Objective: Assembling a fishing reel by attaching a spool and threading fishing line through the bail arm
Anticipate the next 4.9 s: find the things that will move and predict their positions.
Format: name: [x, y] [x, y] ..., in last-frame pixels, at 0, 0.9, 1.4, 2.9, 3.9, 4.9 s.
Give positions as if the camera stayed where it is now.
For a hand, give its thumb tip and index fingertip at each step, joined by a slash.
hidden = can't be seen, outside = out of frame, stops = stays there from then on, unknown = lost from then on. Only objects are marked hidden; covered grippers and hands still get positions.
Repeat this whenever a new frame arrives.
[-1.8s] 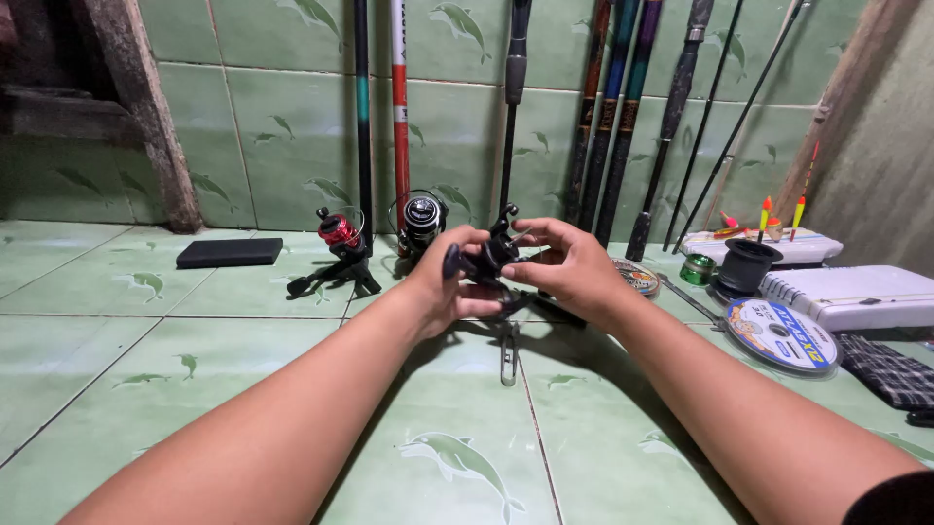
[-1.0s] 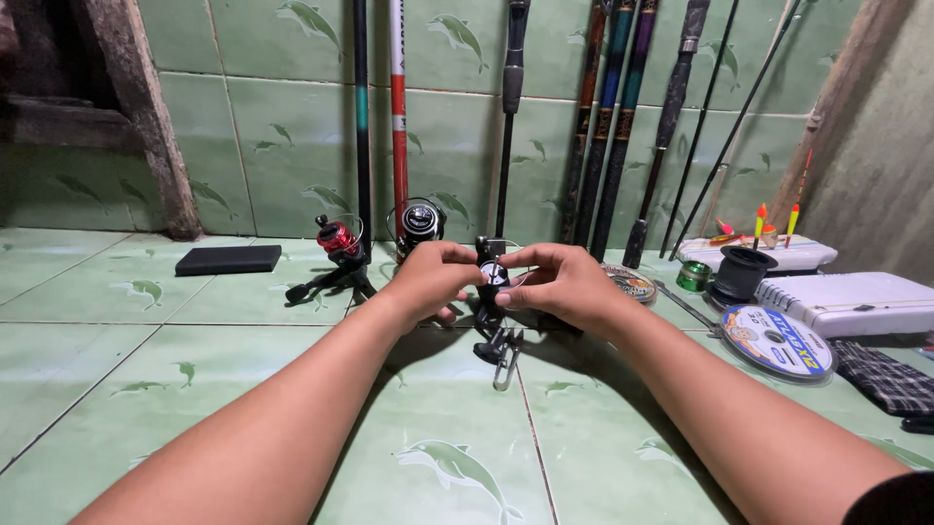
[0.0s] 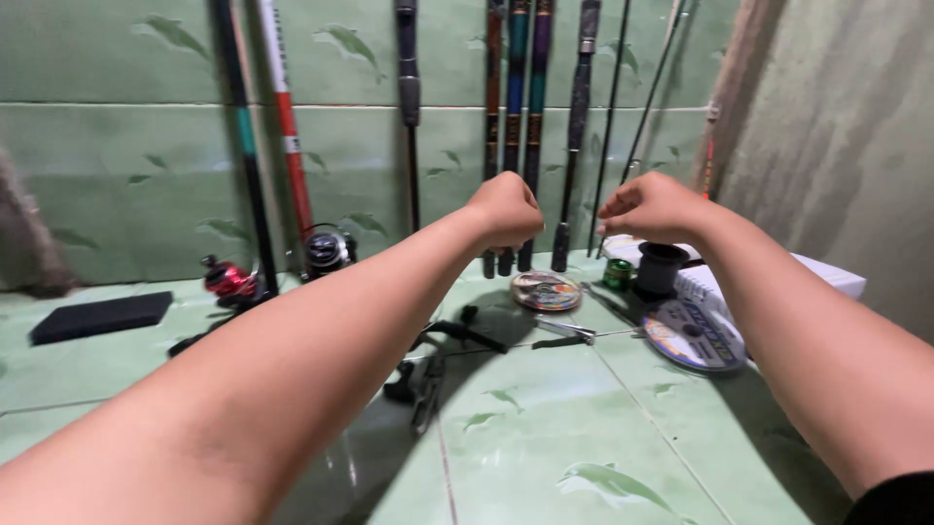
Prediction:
green metal reel spool: [619, 273] [559, 238] [564, 223] [557, 242] [573, 244] [554, 257]
left hand: [524, 227]/[535, 233] [549, 233]/[554, 233] [556, 230]/[553, 218] [568, 252]/[558, 226] [577, 239]/[571, 233] [573, 264]/[544, 240]
right hand: [606, 233]/[604, 222] [561, 240]/[571, 232] [575, 228]/[574, 208] [587, 239]/[583, 243] [608, 264]/[604, 268] [612, 286]/[600, 283]

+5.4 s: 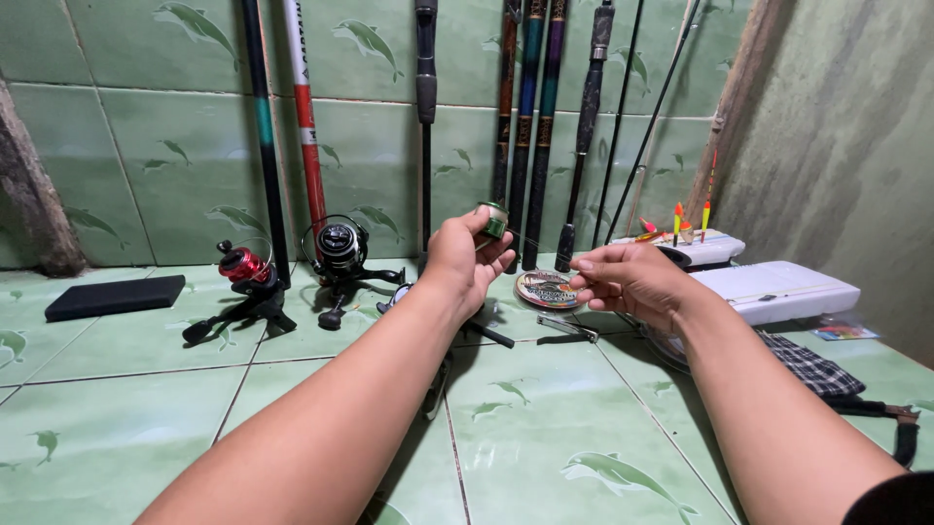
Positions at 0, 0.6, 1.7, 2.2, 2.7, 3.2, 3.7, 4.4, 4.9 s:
green metal reel spool: [492, 222] [491, 227] [480, 232] [467, 232] [466, 227] [471, 230] [475, 229] [467, 232] [477, 233]
left hand: [485, 209]/[488, 210] [480, 214]/[491, 224] [480, 208]/[483, 222] [455, 201]/[464, 223] [483, 211]/[465, 203] [463, 204]/[464, 207] [499, 219]/[477, 214] [457, 215]/[460, 207] [493, 240]/[475, 209]
right hand: [582, 263]/[575, 263] [614, 231]/[621, 247] [617, 225]/[623, 248] [605, 221]/[608, 243] [591, 229]/[599, 250] [595, 228]/[607, 250] [603, 224]/[623, 247] [607, 224]/[625, 249] [611, 221]/[623, 247]

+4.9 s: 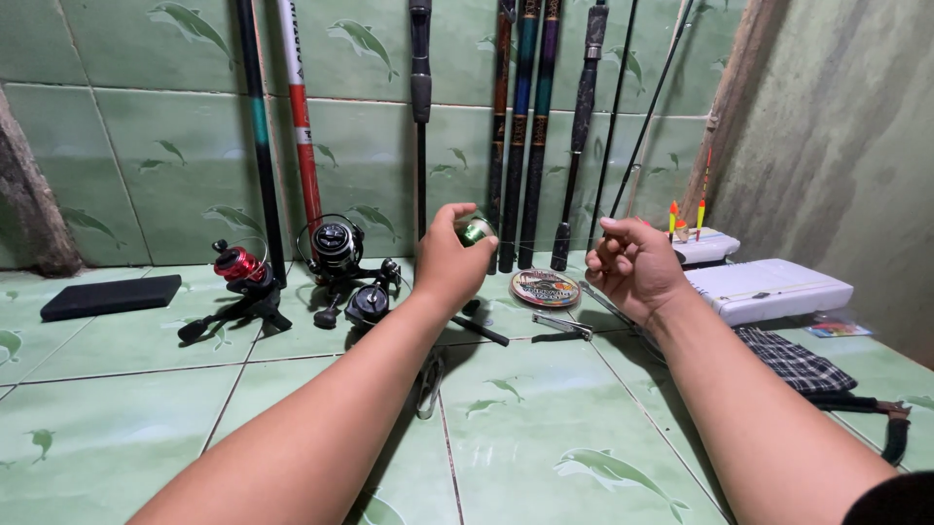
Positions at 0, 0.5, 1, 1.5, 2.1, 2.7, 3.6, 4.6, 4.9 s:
green metal reel spool: [474, 232] [494, 258] [497, 254] [500, 249] [475, 217] [481, 235] [531, 300] [512, 236] [517, 244]
left hand: [491, 239]/[472, 208] [492, 277]/[497, 241] [517, 310]/[538, 290] [484, 233]/[528, 226] [462, 193]/[473, 214] [500, 243]/[474, 213] [526, 321]/[542, 285] [511, 228]/[504, 220] [530, 252]/[500, 236]
right hand: [609, 218]/[621, 244] [596, 226]/[610, 255] [605, 231]/[622, 250] [591, 247]/[617, 265] [554, 264]/[567, 279] [561, 267]/[559, 277] [580, 258]/[587, 267] [556, 252]/[543, 257] [539, 265]/[534, 263]

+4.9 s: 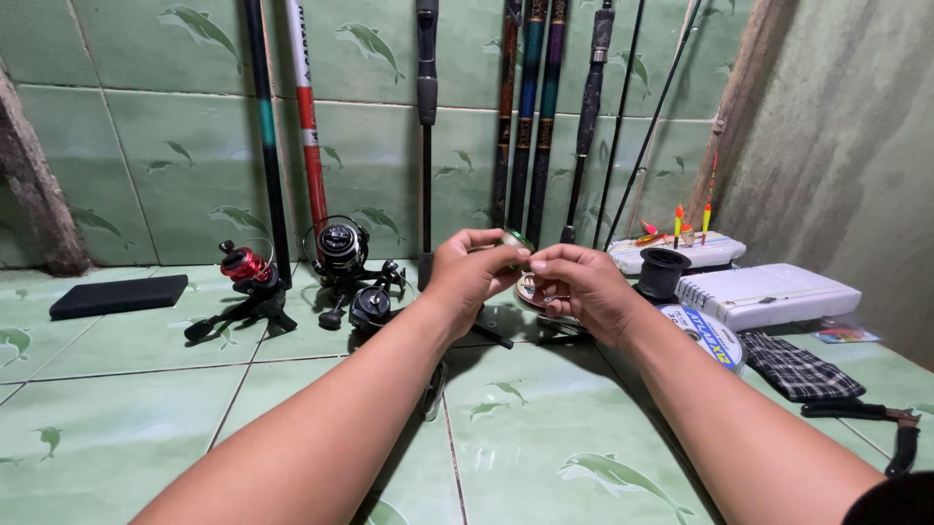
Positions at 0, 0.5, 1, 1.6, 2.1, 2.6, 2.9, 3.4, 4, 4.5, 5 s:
green metal reel spool: [515, 244] [532, 250] [518, 261] [520, 258] [519, 259] [514, 260] [512, 256] [507, 265] stops
left hand: [528, 251]/[499, 235] [531, 249]/[520, 231] [523, 266]/[511, 238] [529, 269]/[508, 238] [531, 272]/[509, 247] [524, 273]/[515, 244] [523, 269]/[507, 238] [514, 275]/[504, 244] [520, 276]/[504, 240] stops
right hand: [537, 265]/[533, 263] [541, 268]/[549, 266] [536, 277]/[542, 270] [533, 269]/[541, 265] [532, 267]/[544, 265] [530, 267]/[539, 266] [525, 270]/[534, 264] [526, 283]/[532, 274] [527, 275]/[533, 266] stops

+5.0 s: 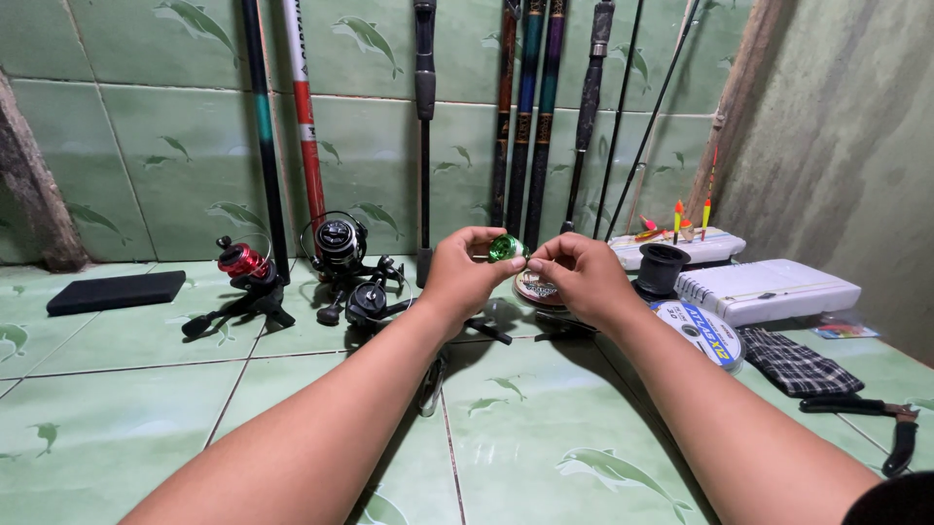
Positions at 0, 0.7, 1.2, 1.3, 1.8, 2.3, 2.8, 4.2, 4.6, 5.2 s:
green metal reel spool: [506, 252] [507, 253] [504, 253] [506, 253] [511, 261] [506, 267] stops
left hand: [521, 263]/[500, 232] [522, 268]/[498, 235] [521, 269]/[495, 235] [522, 269]/[496, 237] [526, 275]/[511, 241] [508, 250]/[496, 232] [510, 261]/[510, 251] [511, 260]/[508, 255] stops

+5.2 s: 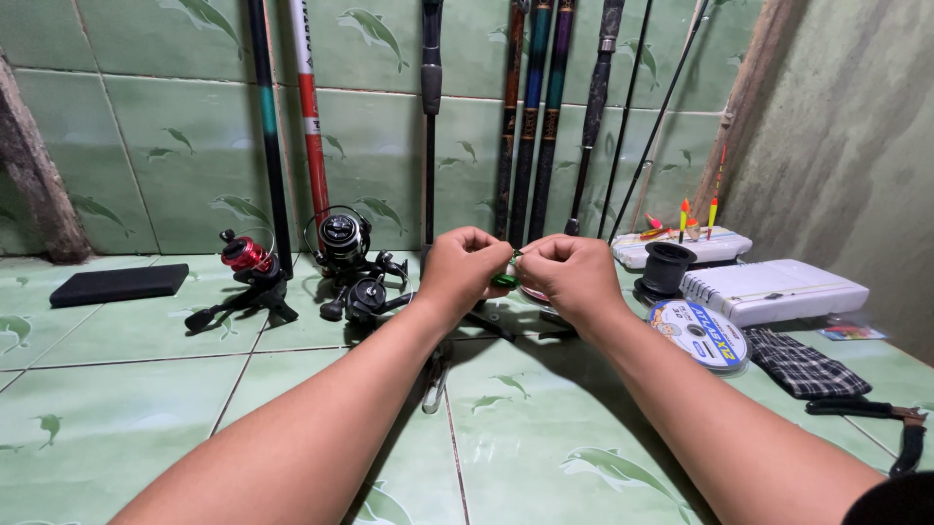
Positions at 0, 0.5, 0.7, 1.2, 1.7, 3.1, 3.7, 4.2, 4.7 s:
left hand: [510, 254]/[505, 254] [512, 255]/[508, 248] [511, 253]/[510, 245] [503, 254]/[504, 251] [496, 253]/[499, 248] [500, 250]/[509, 238] [491, 252]/[498, 243] [497, 249]/[501, 231] [510, 245]/[501, 231]

